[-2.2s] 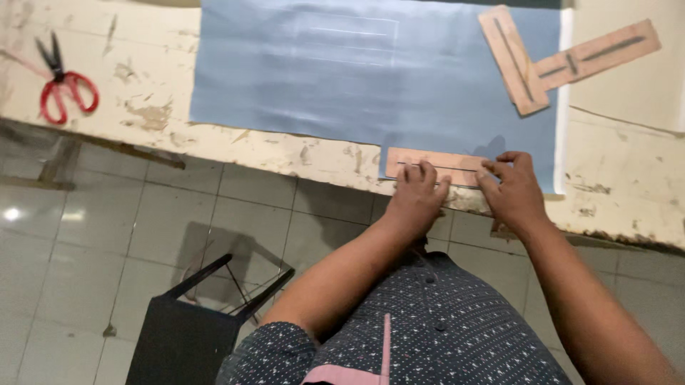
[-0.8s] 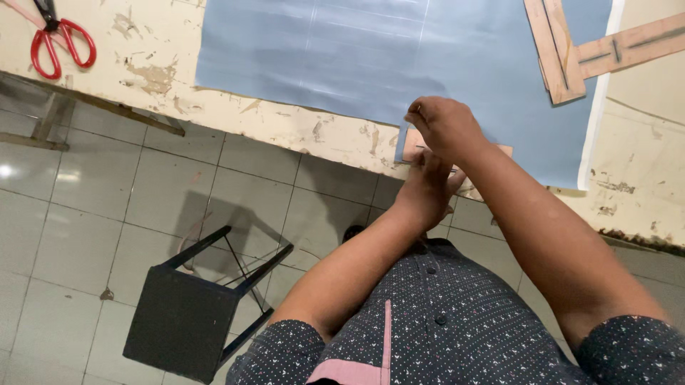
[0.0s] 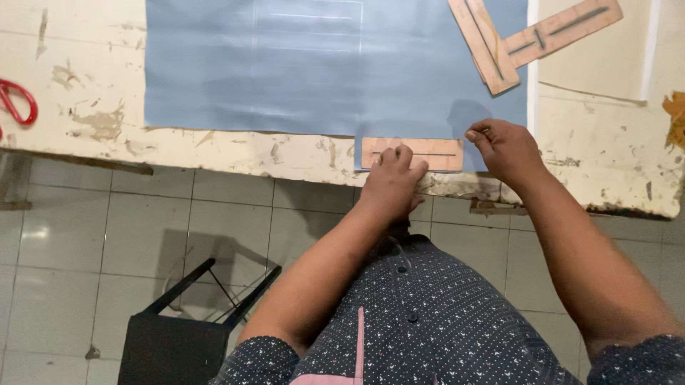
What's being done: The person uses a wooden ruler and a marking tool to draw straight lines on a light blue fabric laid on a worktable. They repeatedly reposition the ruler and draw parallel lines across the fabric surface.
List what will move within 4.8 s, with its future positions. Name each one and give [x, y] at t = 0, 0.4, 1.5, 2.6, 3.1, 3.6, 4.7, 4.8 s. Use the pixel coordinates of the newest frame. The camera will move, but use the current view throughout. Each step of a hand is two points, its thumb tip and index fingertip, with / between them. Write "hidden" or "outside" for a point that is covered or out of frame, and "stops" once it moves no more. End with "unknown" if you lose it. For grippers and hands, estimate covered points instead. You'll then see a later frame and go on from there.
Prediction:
slotted wooden ruler: [412, 154] [409, 157] [409, 156] [415, 157] [409, 157] [421, 112] [415, 152] [413, 152]
thin gold marking pen: [478, 130] [480, 138] [449, 175] hidden hidden [495, 100] [475, 137] [474, 137]
left hand: [419, 201]/[423, 162] [412, 193]/[420, 167] [433, 152]/[438, 147] [437, 143]/[421, 160] [409, 196]/[412, 168] [414, 201]/[419, 174] [411, 198]/[415, 164] [410, 197]/[414, 162]
right hand: [465, 131]/[468, 129] [468, 134]/[471, 133] [440, 175]/[440, 169] [388, 177]/[384, 167] [444, 168]/[461, 137] [465, 107]/[473, 103] [453, 139]/[460, 134] [455, 136]/[458, 133]

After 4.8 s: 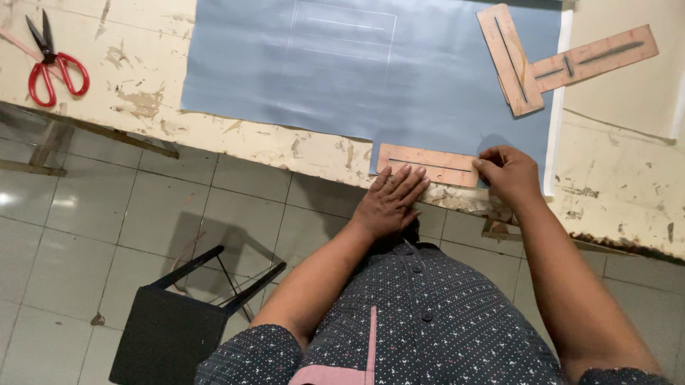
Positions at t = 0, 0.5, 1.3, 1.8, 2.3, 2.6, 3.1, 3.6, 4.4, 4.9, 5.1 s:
slotted wooden ruler: [428, 166] [426, 167] [426, 166] [426, 168] [430, 167] [430, 168] [428, 169] [421, 165] [435, 135] stops
thin gold marking pen: [491, 157] [490, 164] [486, 163] [477, 155] [411, 155] [410, 159] [493, 164] [476, 161] [501, 130] hidden hidden
left hand: [420, 210]/[428, 176] [416, 213]/[426, 179] [417, 216]/[426, 180] [417, 223]/[425, 183] [416, 219]/[426, 181] [415, 220]/[423, 185] [413, 223]/[426, 182] [401, 222]/[418, 180] [370, 153]/[365, 133] [379, 139]/[384, 124] [380, 142]/[383, 125]
right hand: [471, 154]/[475, 152] [467, 161]/[472, 145] [469, 166]/[474, 151] [477, 129]/[469, 128] [410, 156]/[408, 153] [407, 163]/[405, 159] [485, 163]/[487, 164] [452, 177]/[467, 152] [480, 128]/[483, 124] [477, 153]/[489, 127] [475, 153]/[484, 125]

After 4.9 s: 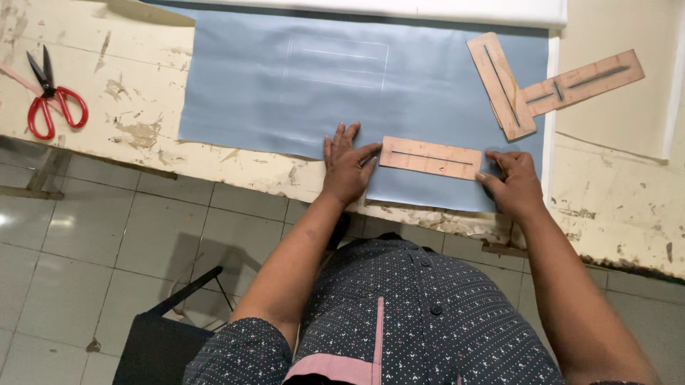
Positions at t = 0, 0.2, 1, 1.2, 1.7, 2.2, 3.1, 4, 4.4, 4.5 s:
slotted wooden ruler: [431, 158] [429, 158] [427, 158] [426, 158] [419, 202] [419, 204] [419, 197] stops
left hand: [375, 160]/[380, 145] [376, 163]/[379, 146] [370, 157]/[378, 147] [371, 162]/[376, 148] [368, 208]/[368, 192] [365, 212]/[365, 195] [365, 202]/[367, 187] [382, 207]/[389, 198] [412, 227]/[426, 206] [411, 228]/[426, 206]
right hand: [473, 173]/[483, 147] [471, 173]/[478, 145] [469, 170]/[475, 137] [469, 171]/[475, 139] [471, 221]/[475, 195] [469, 223]/[474, 202] [468, 217]/[473, 196] [463, 214]/[468, 195] [484, 186]/[479, 182] [490, 180]/[482, 179]

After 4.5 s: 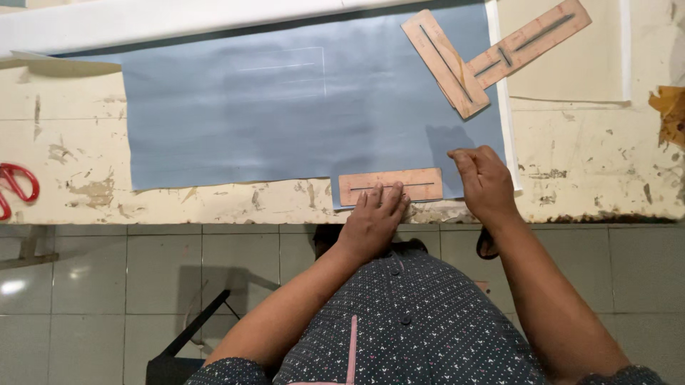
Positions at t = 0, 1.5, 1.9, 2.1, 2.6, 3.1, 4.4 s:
slotted wooden ruler: [391, 187] [391, 185] [388, 186] [388, 185] [391, 186] [388, 158] [389, 153]
thin gold marking pen: [462, 154] [464, 148] [675, 89] [547, 134] [449, 169] [447, 145] hidden
left hand: [394, 218]/[405, 194] [391, 219]/[406, 194] [392, 223]/[402, 194] [384, 216]/[390, 197] [366, 202]/[366, 185] [354, 179]/[342, 152] [337, 167]/[329, 149]
right hand: [460, 157]/[453, 156] [457, 149]/[456, 160] [558, 105]/[543, 104] [604, 67]/[574, 76] [432, 187]/[440, 164] [425, 155]/[443, 137] [434, 156]/[435, 128]

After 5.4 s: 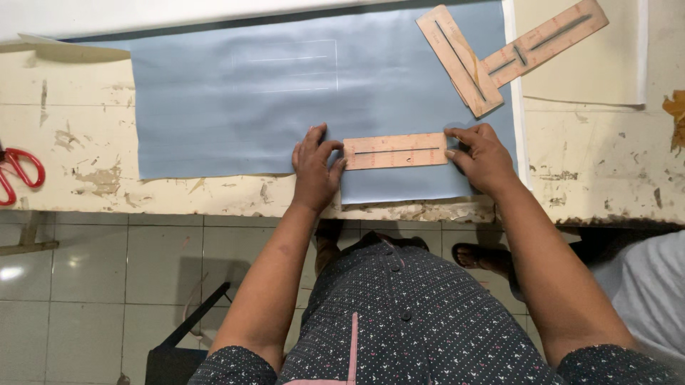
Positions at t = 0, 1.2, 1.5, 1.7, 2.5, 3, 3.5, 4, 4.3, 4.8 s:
thin gold marking pen: hidden [441, 117] [366, 144] [355, 137] [460, 128] [460, 127] [459, 128] [459, 127] [468, 121] [372, 137]
left hand: [344, 162]/[341, 148] [405, 194]/[411, 159] [409, 204]/[409, 167] [407, 201]/[409, 168] [355, 170]/[357, 152] [347, 167]/[356, 147] [408, 192]/[409, 160] [406, 195]/[403, 161] [408, 194]/[402, 159] [406, 193]/[413, 163]
right hand: [446, 153]/[445, 128] [428, 115]/[428, 110] [363, 137]/[363, 134] [344, 146]/[348, 143] [435, 151]/[443, 125] [435, 151]/[443, 125] [436, 150]/[445, 124] [436, 150]/[446, 125] [446, 126]/[451, 120] [366, 143]/[366, 142]

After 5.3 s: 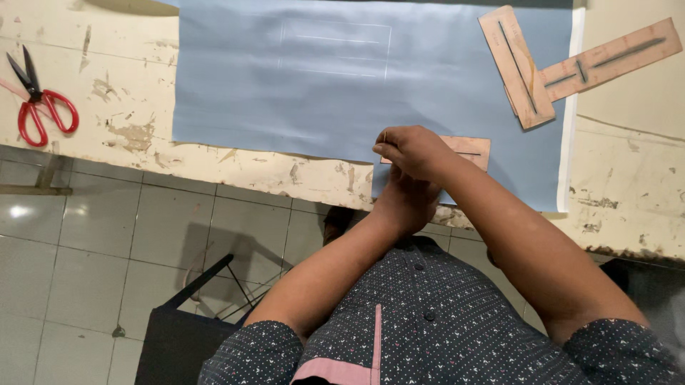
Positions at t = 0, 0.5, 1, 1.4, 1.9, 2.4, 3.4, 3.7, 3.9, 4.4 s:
thin gold marking pen: [384, 139] [487, 117] hidden hidden hidden hidden [434, 118] [392, 134] [387, 137] [390, 118]
left hand: [434, 194]/[443, 167] [428, 189]/[430, 159] [375, 164]/[371, 134] [370, 161]/[374, 137] [372, 166]/[375, 141] [374, 164]/[376, 140] [438, 201]/[439, 163] [441, 199]/[442, 163] [440, 199]/[442, 167] [437, 198]/[446, 167]
right hand: [376, 148]/[378, 148] [470, 131]/[478, 117] [473, 159]/[481, 130] [475, 160]/[482, 133] [478, 162]/[484, 136] [479, 162]/[484, 137] [429, 121]/[430, 117] [381, 145]/[384, 142] [378, 148]/[381, 147] [376, 124]/[380, 121]

